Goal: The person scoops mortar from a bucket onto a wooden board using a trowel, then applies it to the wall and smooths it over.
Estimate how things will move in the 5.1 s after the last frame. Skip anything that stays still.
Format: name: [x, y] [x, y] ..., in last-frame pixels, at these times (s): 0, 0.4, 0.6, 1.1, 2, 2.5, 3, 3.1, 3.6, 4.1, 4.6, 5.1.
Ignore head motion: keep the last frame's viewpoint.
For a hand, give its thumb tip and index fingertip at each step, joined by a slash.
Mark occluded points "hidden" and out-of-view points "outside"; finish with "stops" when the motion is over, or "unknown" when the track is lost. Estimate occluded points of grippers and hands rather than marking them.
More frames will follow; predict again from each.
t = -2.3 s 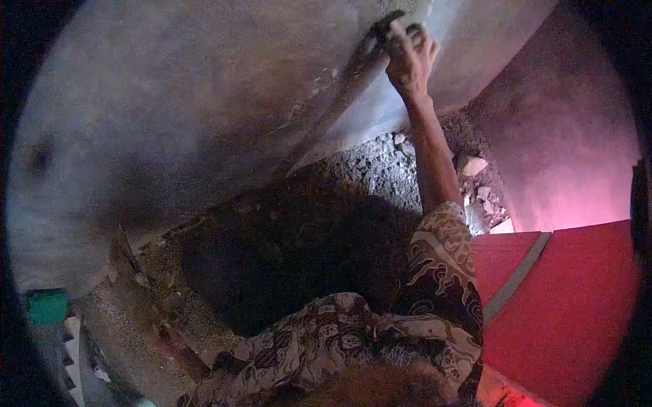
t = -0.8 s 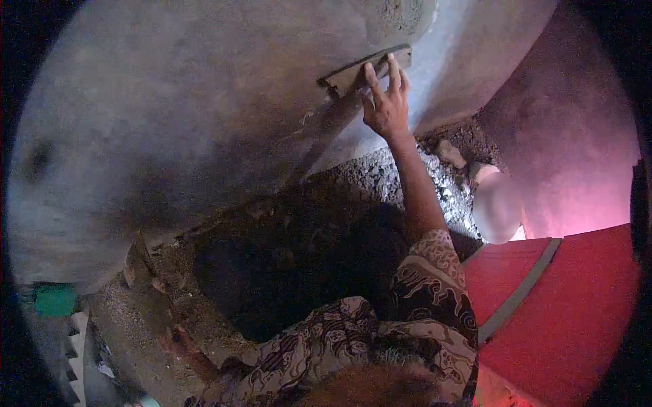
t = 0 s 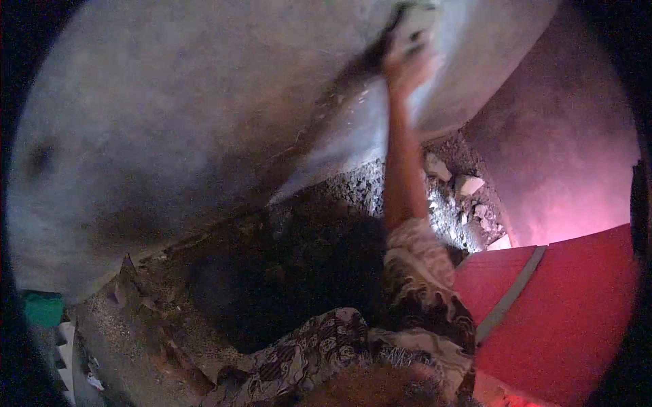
rectangular wooden plastering float: [410, 33] [433, 63] [391, 84] [396, 72] [380, 84] [406, 48] [414, 38] [400, 44] [384, 107] [411, 30] [397, 60] [388, 73]
flat brown mortar board: [141, 305] [147, 305] [148, 308] [150, 305] [147, 301] [145, 306] [146, 303] [145, 304] [142, 300] [154, 303] [150, 297] [143, 309]
right hand: [395, 34]/[420, 35] [425, 52]/[440, 60] [384, 76]/[413, 69] [380, 67]/[405, 57] [380, 69]/[402, 66] [388, 43]/[414, 36] [396, 29]/[423, 22] [388, 34]/[414, 24] [385, 93]/[404, 94] [399, 28]/[419, 7] [382, 64]/[391, 47] [378, 74]/[395, 56]

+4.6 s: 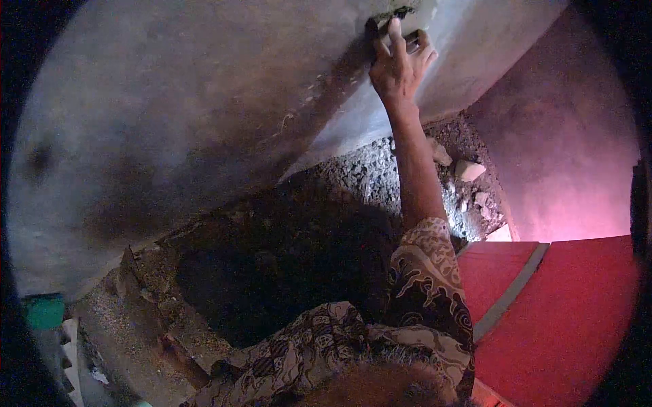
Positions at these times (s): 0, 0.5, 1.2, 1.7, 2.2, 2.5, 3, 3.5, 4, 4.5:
rectangular wooden plastering float: [397, 36] [386, 50] [377, 59] [347, 62] [343, 73] [386, 77] [364, 54] [347, 33] [380, 20] [404, 29]
flat brown mortar board: [143, 295] [136, 308] [139, 301] [144, 307] [147, 313] [143, 309] [142, 303] [136, 312] [136, 311] [145, 313]
left hand: [161, 336]/[155, 337] [162, 344]/[155, 344] [162, 343]/[153, 342] [165, 344]/[155, 343] [162, 346]/[152, 345] [161, 345]/[150, 343] [160, 342]/[148, 339] [161, 351]/[148, 348] [169, 348]/[156, 347] [167, 345]/[154, 344]
right hand: [380, 40]/[390, 21] [375, 51]/[396, 31] [367, 45]/[392, 35] [366, 63]/[387, 60] [351, 83]/[346, 51] [376, 78]/[398, 72] [350, 48]/[399, 52] [367, 13]/[404, 35] [384, 8]/[415, 30] [384, 24]/[427, 10]

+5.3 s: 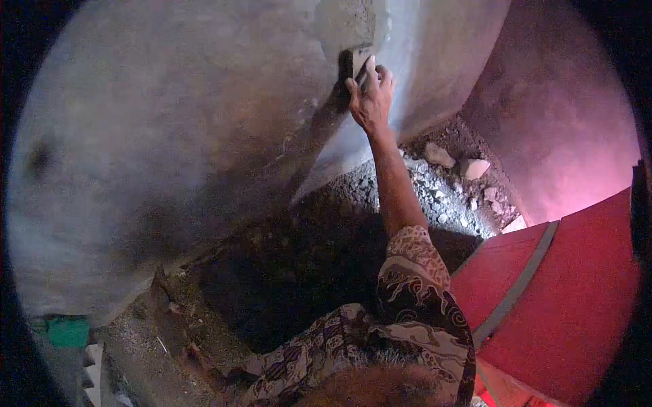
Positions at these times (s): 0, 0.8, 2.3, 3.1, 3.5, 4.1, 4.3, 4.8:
rectangular wooden plastering float: [363, 71] [365, 29] [403, 47] [340, 142] [343, 193] [362, 195] stops
triangular metal scraper trowel: hidden hidden hidden [185, 316] [220, 299] [261, 294] stops
flat brown mortar board: [171, 311] [173, 326] [179, 318] [178, 326] [204, 304] [250, 282] [249, 288] [250, 279]
left hand: [190, 348]/[178, 346] [196, 358]/[184, 355] [196, 352]/[185, 346] [194, 358]/[186, 349] [210, 337]/[203, 327] [225, 323]/[229, 318] [221, 319]/[224, 313] [211, 301]/[216, 294]
right hand: [350, 76]/[373, 52] [349, 39]/[372, 12] [396, 45]/[408, 52] [329, 140]/[346, 133] [351, 181]/[342, 180] [365, 191]/[364, 184] [370, 188]/[367, 183] [373, 184]/[368, 178]

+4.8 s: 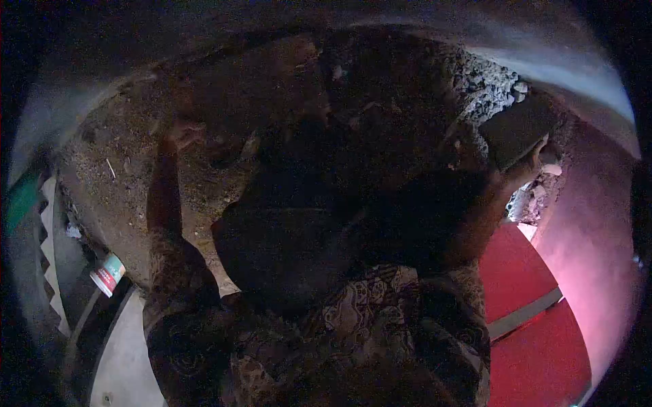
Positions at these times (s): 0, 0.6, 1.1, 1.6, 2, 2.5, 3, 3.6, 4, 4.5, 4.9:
rectangular wooden plastering float: [517, 129] [512, 139] [476, 116] [458, 82] [497, 75] [426, 51] [402, 48] [429, 53] [465, 33] [600, 117] hidden
triangular metal scraper trowel: [257, 126] [355, 95] [363, 99] [367, 84] [369, 74] [377, 81] [393, 82] [400, 89] [520, 175] [613, 321] hidden
flat brown mortar board: [250, 94] [353, 68] [366, 73] [399, 104] stops
left hand: [184, 121]/[194, 110] [291, 64]/[304, 56] [296, 62]/[305, 54] [432, 79]/[435, 60] [504, 72]/[500, 47] [411, 63]/[409, 22] [370, 63]/[374, 30] [399, 61]/[415, 26] [429, 50]/[444, 6] [574, 137]/[582, 73] unknown
right hand: [540, 141]/[536, 123] [528, 145]/[519, 126] [505, 122]/[492, 103] [508, 88]/[474, 54] [350, 96]/[357, 87] [338, 90]/[343, 92] [360, 102]/[381, 94] [375, 100]/[390, 83] [496, 159]/[460, 147] [570, 237]/[548, 213] [583, 245]/[565, 230]

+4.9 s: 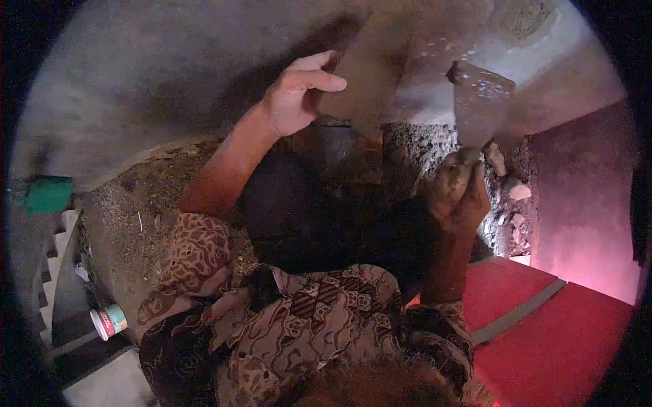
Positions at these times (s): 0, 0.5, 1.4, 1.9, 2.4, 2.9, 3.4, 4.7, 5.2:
rectangular wooden plastering float: [369, 73] [361, 71] [399, 104] [409, 74] [428, 100] [404, 115] [399, 112] [348, 76] [338, 80]
triangular metal scraper trowel: [479, 114] [500, 105] [506, 84] [524, 114] [479, 88] [441, 113] [455, 57] [506, 87] [536, 65]
left hand: [341, 77]/[361, 62] [337, 92]/[347, 61] [379, 92]/[390, 78] [376, 70]/[388, 58] [411, 86]/[431, 79] [386, 111]/[410, 87] [379, 102]/[399, 88] [327, 70]/[346, 41] [314, 79]/[331, 45]
right hand: [482, 161]/[449, 157] [500, 156]/[473, 149] [460, 123]/[477, 113] [459, 113]/[474, 122] [491, 132]/[499, 117] [486, 151]/[488, 133] [500, 115]/[486, 115] [478, 102]/[477, 105] [512, 83]/[512, 90]

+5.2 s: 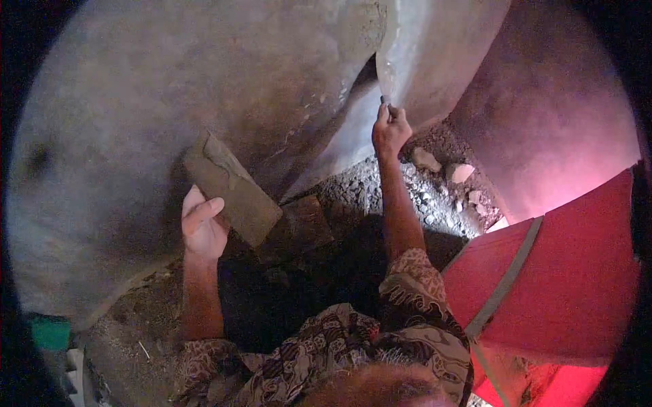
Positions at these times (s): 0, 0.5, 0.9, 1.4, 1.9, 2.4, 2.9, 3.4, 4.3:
rectangular wooden plastering float: [233, 189] [233, 187] [217, 188] [209, 189] [206, 184] [210, 181] [222, 179] [258, 178] [232, 175]
triangular metal scraper trowel: [386, 71] [413, 4] [322, 121] [323, 70] [342, 25] [401, 49] [339, 96] [389, 109] [331, 147]
left hand: [214, 199]/[220, 162] [215, 198]/[222, 164] [200, 201]/[204, 164] [192, 203]/[194, 166] [191, 193]/[193, 161] [196, 195]/[197, 161] [208, 193]/[210, 158] [243, 185]/[251, 167] [228, 181]/[224, 159]
right hand: [387, 94]/[391, 100] [418, 38]/[421, 44] [326, 146]/[331, 146] [327, 95]/[335, 98] [331, 62]/[337, 65] [392, 79]/[393, 85] [340, 121]/[345, 123] [380, 139]/[391, 133] [353, 179]/[357, 176]

